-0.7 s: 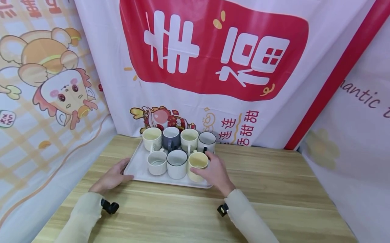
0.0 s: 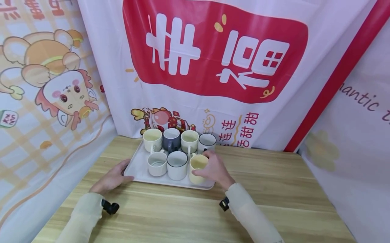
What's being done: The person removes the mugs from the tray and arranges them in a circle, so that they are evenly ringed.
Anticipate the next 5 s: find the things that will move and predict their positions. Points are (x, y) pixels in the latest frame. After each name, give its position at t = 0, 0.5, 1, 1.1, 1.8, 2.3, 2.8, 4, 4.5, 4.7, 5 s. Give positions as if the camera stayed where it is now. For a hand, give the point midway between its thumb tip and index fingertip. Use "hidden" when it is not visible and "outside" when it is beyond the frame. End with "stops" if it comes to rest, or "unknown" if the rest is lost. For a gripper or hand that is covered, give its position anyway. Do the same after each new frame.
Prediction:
yellow mug: (199, 168) (210, 169) (225, 168) (227, 168) (233, 168) stops
right hand: (194, 164) (205, 165) (219, 164) (221, 164) (228, 165) (228, 162) (227, 156) (181, 159) (174, 162) stops

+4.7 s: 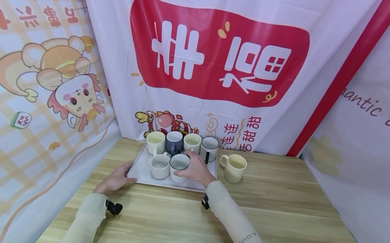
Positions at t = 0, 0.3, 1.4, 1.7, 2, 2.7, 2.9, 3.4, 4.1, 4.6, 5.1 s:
white mug with black rim and handle: (179, 167) (179, 167) (214, 154) (235, 150) (252, 147) (257, 155) (256, 160) (253, 163) stops
right hand: (176, 163) (176, 163) (209, 150) (229, 145) (247, 142) (252, 151) (250, 156) (248, 159) (247, 157) (248, 152) (228, 148)

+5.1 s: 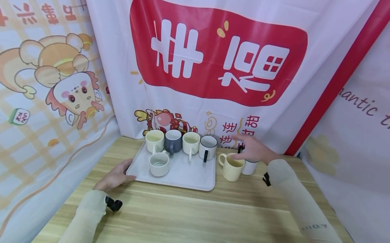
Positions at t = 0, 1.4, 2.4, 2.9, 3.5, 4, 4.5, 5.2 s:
short ribbed white mug: (159, 164) (159, 164) (165, 168) (181, 171) (226, 186) (265, 185) (270, 175) (268, 168)
right hand: (226, 147) (158, 161) (161, 165) (177, 169) (222, 183) (260, 181) (266, 171) (264, 165)

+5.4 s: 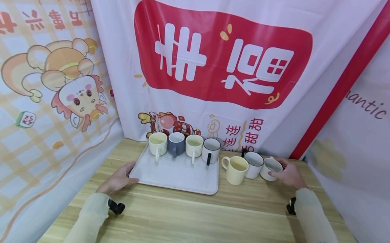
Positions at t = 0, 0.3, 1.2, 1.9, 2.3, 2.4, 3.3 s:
white mug with black rim and handle: (211, 150) (211, 150) (211, 150) (211, 150) (211, 149) (211, 149) (207, 159)
right hand: (267, 166) (265, 165) (252, 150) (208, 159) (203, 158) (202, 157) (209, 162)

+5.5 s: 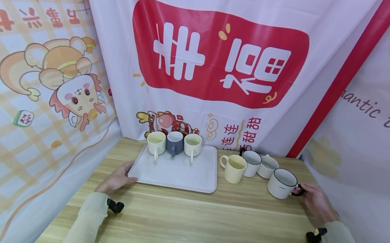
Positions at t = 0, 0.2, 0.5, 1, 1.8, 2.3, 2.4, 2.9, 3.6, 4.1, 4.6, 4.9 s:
cream mug: (193, 145) (193, 145) (193, 145) (193, 145) (193, 145) (193, 145) (193, 145) (193, 145) (193, 147) (193, 155) (197, 168) (209, 177)

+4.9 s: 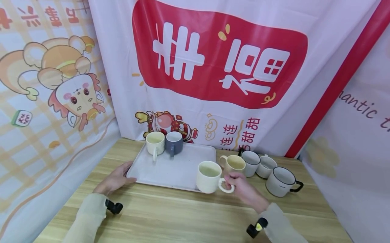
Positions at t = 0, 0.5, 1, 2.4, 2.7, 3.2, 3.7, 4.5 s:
cream mug: (208, 177) (251, 200) (281, 208) (286, 201) (283, 204) stops
right hand: (224, 180) (268, 204) (299, 214) (299, 208) (301, 200) (273, 173) (223, 159) (177, 152)

